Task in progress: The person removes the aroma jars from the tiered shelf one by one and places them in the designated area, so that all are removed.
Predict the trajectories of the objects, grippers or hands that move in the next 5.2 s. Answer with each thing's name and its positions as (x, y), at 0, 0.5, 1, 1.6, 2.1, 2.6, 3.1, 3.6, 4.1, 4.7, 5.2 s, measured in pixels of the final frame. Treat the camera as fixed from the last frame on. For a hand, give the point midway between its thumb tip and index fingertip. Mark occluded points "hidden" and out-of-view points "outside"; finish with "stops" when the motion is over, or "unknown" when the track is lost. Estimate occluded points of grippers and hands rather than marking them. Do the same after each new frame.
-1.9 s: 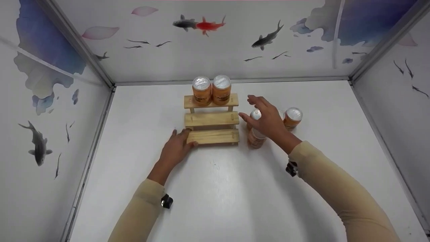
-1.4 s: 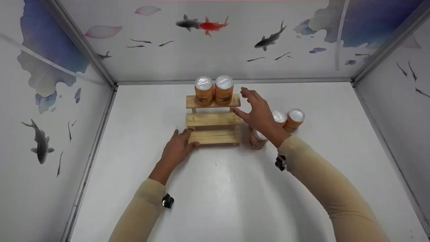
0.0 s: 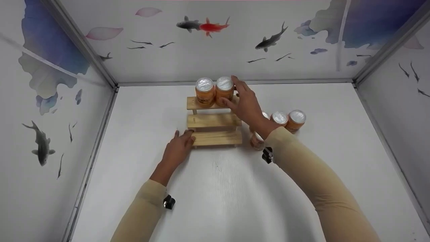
orange aroma jar with silver lid: (224, 90) (224, 90) (225, 91) (230, 92) (244, 98) (254, 105) (264, 109) (273, 114) (280, 119) (284, 123) (286, 127)
right hand: (229, 89) (229, 89) (227, 89) (233, 91) (246, 97) (257, 103) (268, 108) (275, 113) (281, 118) (287, 122) (289, 126)

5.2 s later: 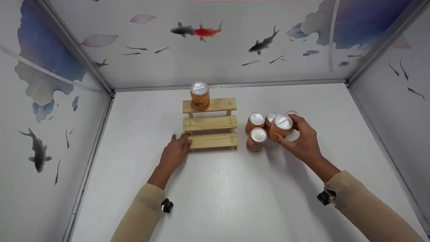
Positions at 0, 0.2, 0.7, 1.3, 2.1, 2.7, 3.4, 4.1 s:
orange aroma jar with silver lid: (281, 128) (280, 131) (277, 138) (275, 140) (275, 139) (275, 139) stops
right hand: (283, 126) (282, 130) (278, 139) (276, 140) (276, 139) (277, 135) (267, 118) (236, 107)

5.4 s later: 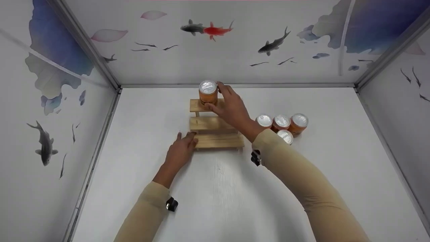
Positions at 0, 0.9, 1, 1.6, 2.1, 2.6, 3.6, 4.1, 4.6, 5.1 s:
orange aroma jar with silver lid: (208, 94) (208, 93) (208, 93) (212, 93) (219, 93) (229, 94) (252, 102) (260, 106) (272, 110) (284, 115)
right hand: (214, 95) (212, 92) (212, 92) (214, 91) (221, 91) (231, 91) (253, 98) (263, 104) (274, 107) (286, 112)

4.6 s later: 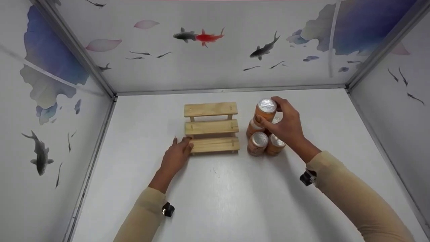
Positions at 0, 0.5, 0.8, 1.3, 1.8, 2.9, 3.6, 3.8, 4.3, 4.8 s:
orange aroma jar with silver lid: (265, 112) (277, 118) (284, 120) (292, 125) (297, 127) (301, 133) (297, 140) stops
right hand: (266, 109) (279, 114) (285, 117) (294, 121) (299, 124) (303, 131) (298, 138) stops

